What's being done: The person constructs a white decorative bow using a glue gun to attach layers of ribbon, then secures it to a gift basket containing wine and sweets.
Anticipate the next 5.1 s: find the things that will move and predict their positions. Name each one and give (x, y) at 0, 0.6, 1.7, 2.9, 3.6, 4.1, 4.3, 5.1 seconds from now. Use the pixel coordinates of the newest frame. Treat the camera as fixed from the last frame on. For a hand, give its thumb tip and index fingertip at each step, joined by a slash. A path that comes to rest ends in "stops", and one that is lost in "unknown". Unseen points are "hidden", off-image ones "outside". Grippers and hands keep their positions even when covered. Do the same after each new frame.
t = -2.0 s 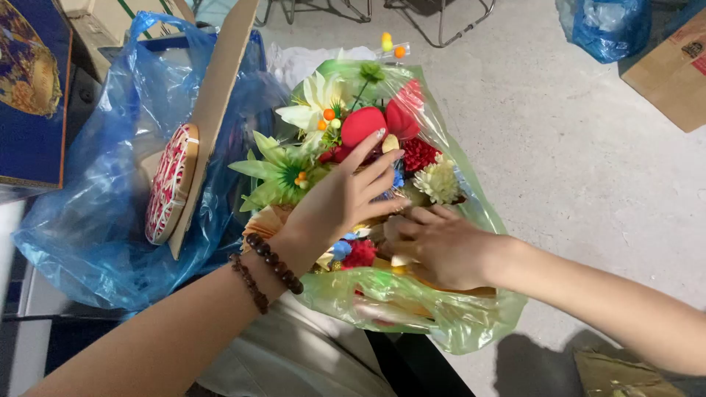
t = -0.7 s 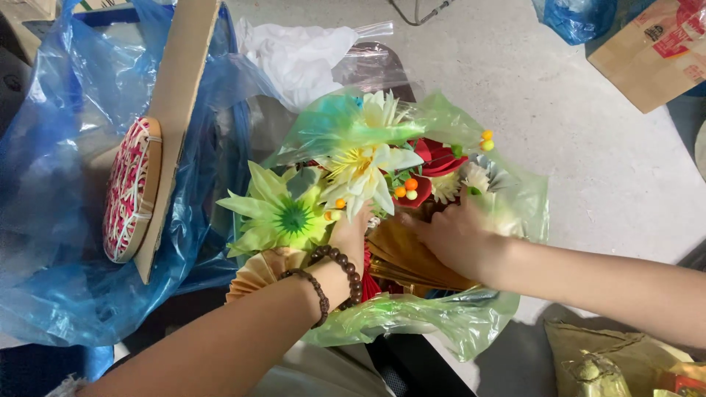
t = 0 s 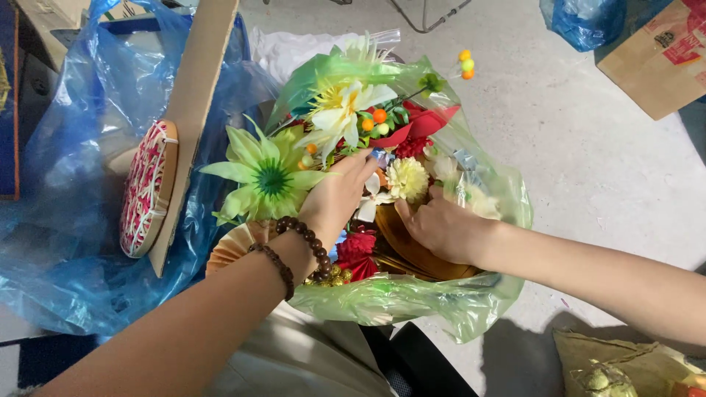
white ribbon bow: (371, 201) (369, 208) (339, 288) hidden outside outside hidden hidden
bunch of artificial flowers: (331, 135) (328, 129) (306, 150) stops
left hand: (346, 207)/(354, 178) (344, 185)/(341, 182) (293, 275)/(300, 316) unknown
right hand: (436, 231)/(406, 203) (387, 195)/(389, 184) (426, 229)/(384, 212) unknown

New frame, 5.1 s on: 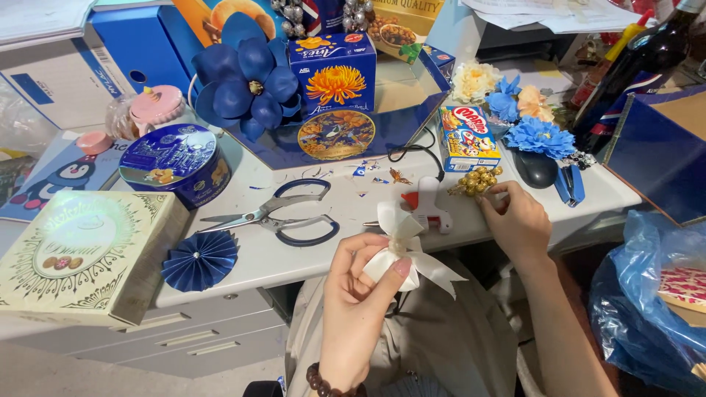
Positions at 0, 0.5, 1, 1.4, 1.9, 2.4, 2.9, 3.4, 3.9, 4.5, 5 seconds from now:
white ribbon bow: (402, 251) (438, 265) (476, 284) (512, 327) (535, 336) (534, 303) (514, 282) (491, 257) (479, 254) (434, 253) (433, 264)
left hand: (406, 265)/(387, 245) (439, 273)/(429, 257) (468, 284)/(476, 277) (521, 333)/(517, 321) (549, 343)/(540, 334) (542, 308)/(545, 297) (517, 289)/(512, 264) (490, 281)/(481, 246) (486, 284)/(465, 248) (435, 253)/(421, 235) (453, 263)/(442, 239)
right hand: (481, 199)/(494, 195) (457, 273)/(448, 261) (491, 287)/(483, 274) (532, 328)/(519, 307) (556, 336)/(544, 320) (557, 304)/(535, 291) (531, 271)/(536, 252) (501, 278)/(496, 265) (485, 274)/(484, 269) (509, 268)/(503, 270) (504, 201)/(511, 189)

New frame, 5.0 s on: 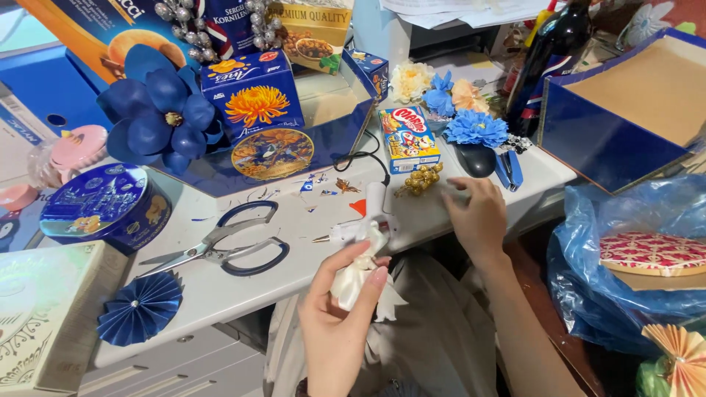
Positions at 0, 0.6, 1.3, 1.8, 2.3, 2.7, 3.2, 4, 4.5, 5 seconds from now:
white ribbon bow: (364, 276) (371, 290) (380, 288) (385, 290) (397, 310) (398, 308) (390, 293) (397, 301) (398, 290) (369, 279)
left hand: (382, 272)/(371, 248) (374, 277)/(394, 258) (399, 294)/(381, 242) (435, 307)/(404, 271) (420, 301)/(430, 295) (418, 296)/(428, 294) (402, 282)/(416, 276) (409, 292)/(418, 310) (406, 277)/(409, 306) (380, 267)/(383, 236)
right hand: (444, 196)/(450, 183) (393, 265)/(392, 258) (405, 291)/(413, 265) (414, 312)/(411, 278) (431, 315)/(439, 299) (429, 305)/(437, 296) (414, 294)/(427, 279) (415, 306)/(424, 292) (415, 267)/(423, 286) (412, 245)/(403, 245)

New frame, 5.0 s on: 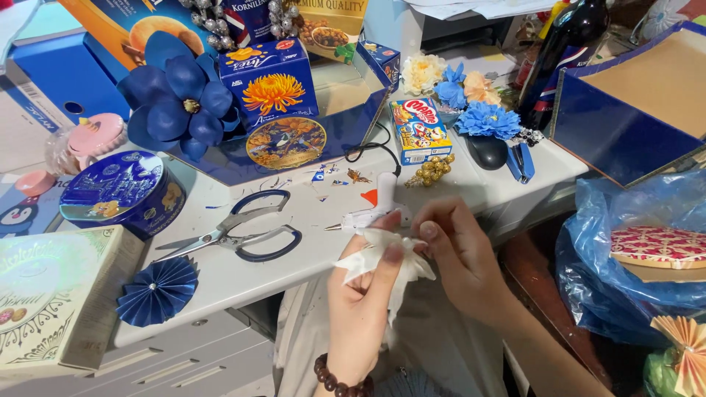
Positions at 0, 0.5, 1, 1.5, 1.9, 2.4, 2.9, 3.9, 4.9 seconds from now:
white ribbon bow: (386, 258) (392, 275) (378, 257) (404, 260) (410, 271) (406, 270) (424, 293) (447, 287) (472, 319)
left hand: (398, 246)/(399, 217) (409, 280)/(396, 258) (392, 261)/(375, 252) (410, 310)/(376, 254) (411, 290)/(420, 287) (455, 313)/(384, 228) (446, 287)/(462, 251) (478, 304)/(453, 294) (473, 323)/(452, 330)
right hand: (428, 226)/(418, 227) (471, 174)/(465, 169) (470, 165)/(469, 152) (422, 264)/(428, 247) (425, 280)/(428, 263) (422, 282)/(425, 264) (446, 277)/(445, 257) (478, 284)/(475, 277) (488, 336)/(467, 305)

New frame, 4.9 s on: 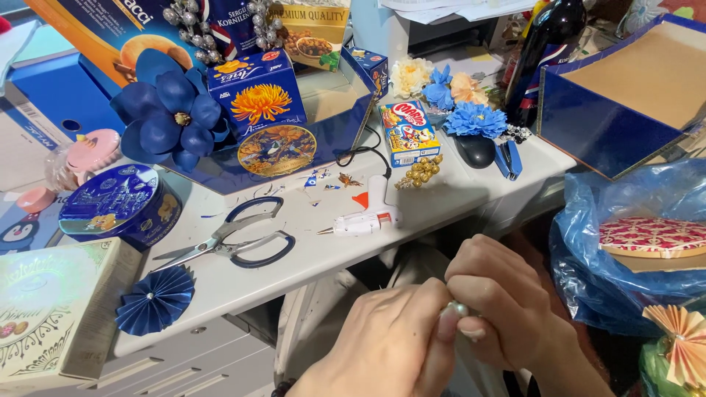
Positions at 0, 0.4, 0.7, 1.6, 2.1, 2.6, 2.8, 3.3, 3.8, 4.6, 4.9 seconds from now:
white ribbon bow: (456, 312) (461, 326) (514, 367) hidden hidden (497, 299) (483, 273) (469, 257) (472, 281) (493, 298) (469, 272)
left hand: (456, 315)/(438, 324) (467, 332)/(431, 342) (493, 338)/(478, 367) unknown
right hand: (469, 327)/(452, 298) (481, 335)/(471, 324) (471, 292)/(460, 306) unknown

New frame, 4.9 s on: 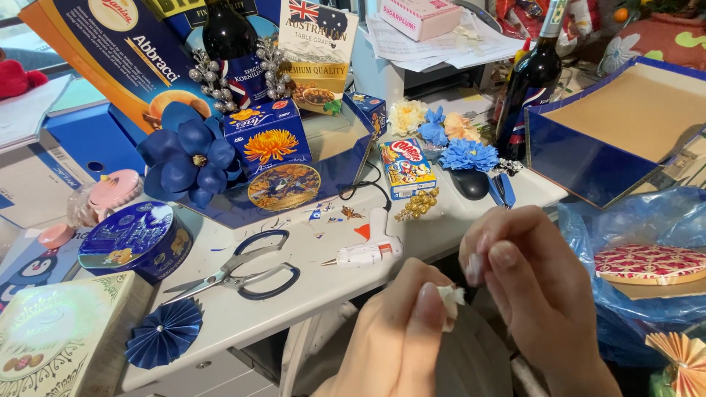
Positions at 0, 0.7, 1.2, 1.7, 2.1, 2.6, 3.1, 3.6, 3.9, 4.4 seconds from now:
white ribbon bow: (449, 304) (393, 271) (406, 276) (418, 296) (449, 342) (382, 326) (409, 368) (404, 281) (392, 267) (335, 238)
left hand: (431, 283)/(447, 318) (394, 239)/(399, 272) (409, 244)/(406, 269) (415, 267)/(415, 305) (443, 316)/(428, 368) (389, 282)/(409, 332) (360, 256)/(442, 266) (412, 316)/(397, 290) (398, 279)/(391, 265) (334, 241)/(288, 223)
right hand: (488, 230)/(472, 240) (457, 193)/(450, 191) (443, 228)/(426, 209) (430, 293)/(426, 277) (463, 325)/(462, 334) (503, 266)/(489, 278) (446, 341)/(413, 320) (423, 305)/(430, 282) (406, 289)/(412, 273) (390, 217)/(381, 201)

